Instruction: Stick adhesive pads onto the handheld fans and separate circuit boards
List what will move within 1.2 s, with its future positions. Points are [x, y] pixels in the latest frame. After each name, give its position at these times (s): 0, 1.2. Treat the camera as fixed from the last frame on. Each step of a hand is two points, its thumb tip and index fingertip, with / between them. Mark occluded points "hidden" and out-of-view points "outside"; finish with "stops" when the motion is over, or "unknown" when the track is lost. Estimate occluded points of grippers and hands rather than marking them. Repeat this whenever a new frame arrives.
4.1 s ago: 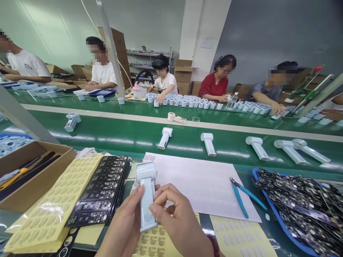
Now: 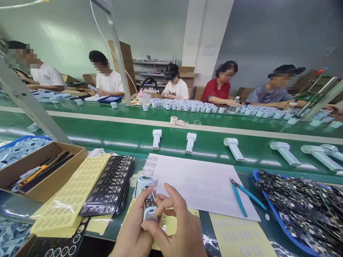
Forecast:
right hand: [147, 221]/[162, 184] [156, 217]/[159, 218]

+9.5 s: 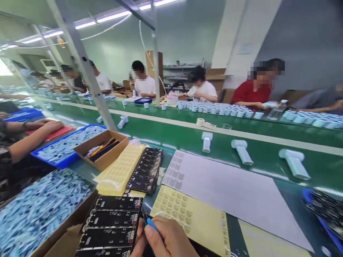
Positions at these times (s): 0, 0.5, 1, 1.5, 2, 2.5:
blue-handled cutting pliers: [150, 223] [234, 235] [340, 250] outside outside outside
black circuit board panel: hidden hidden [284, 203] [332, 236] [335, 235] outside

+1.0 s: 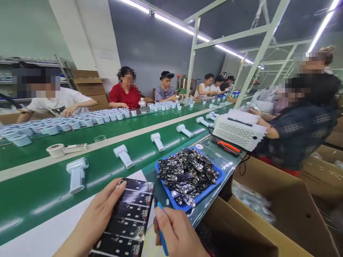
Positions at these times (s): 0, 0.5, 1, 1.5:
blue-handled cutting pliers: [160, 221] [187, 192] [192, 197] [198, 193]
black circuit board panel: [128, 218] [166, 199] [168, 195] [176, 191]
left hand: [121, 189]/[115, 184] [167, 163]/[169, 166] [171, 164]/[171, 168] [173, 164]/[171, 163]
right hand: [158, 209]/[156, 235] [192, 174]/[195, 196] [197, 174]/[195, 199] [199, 176]/[196, 196]

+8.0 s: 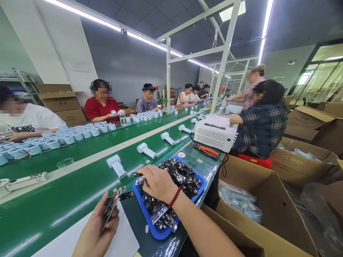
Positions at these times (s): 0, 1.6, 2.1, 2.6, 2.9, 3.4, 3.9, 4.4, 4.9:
blue tray of circuit boards: [171, 193] [165, 194] [164, 194] [169, 194] [170, 195] [151, 195] [38, 219] outside outside
left hand: [110, 195]/[107, 203] [137, 181]/[135, 178] [138, 205]/[134, 202] unknown
right hand: [145, 181]/[136, 173] [188, 162]/[187, 160] [190, 164]/[192, 163] [190, 165]/[193, 165] [192, 164]/[193, 168] [180, 159]/[182, 163] [110, 157]/[119, 159] [18, 177]/[35, 172] [16, 160]/[31, 156]

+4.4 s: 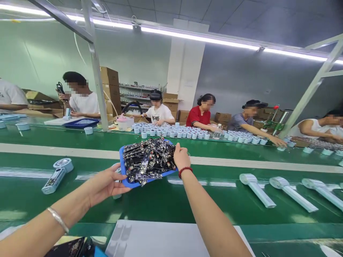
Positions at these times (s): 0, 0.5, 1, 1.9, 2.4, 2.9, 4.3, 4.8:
light blue handheld fan: [125, 177] [125, 177] [125, 177] [125, 177] [125, 177] [125, 177] outside hidden
blue tray of circuit boards: [148, 161] [148, 138] [158, 137] [158, 142] [156, 144] [153, 143] [137, 159] [137, 159]
left hand: [128, 179]/[129, 163] [129, 140]/[130, 141] [139, 142]/[140, 138] [142, 143]/[144, 142] [139, 144]/[141, 144] [136, 144]/[137, 145] outside unknown
right hand: [175, 149]/[179, 150] [166, 136]/[170, 136] [173, 136]/[177, 136] [172, 140]/[176, 140] [169, 140]/[172, 140] [169, 137]/[172, 137] outside outside

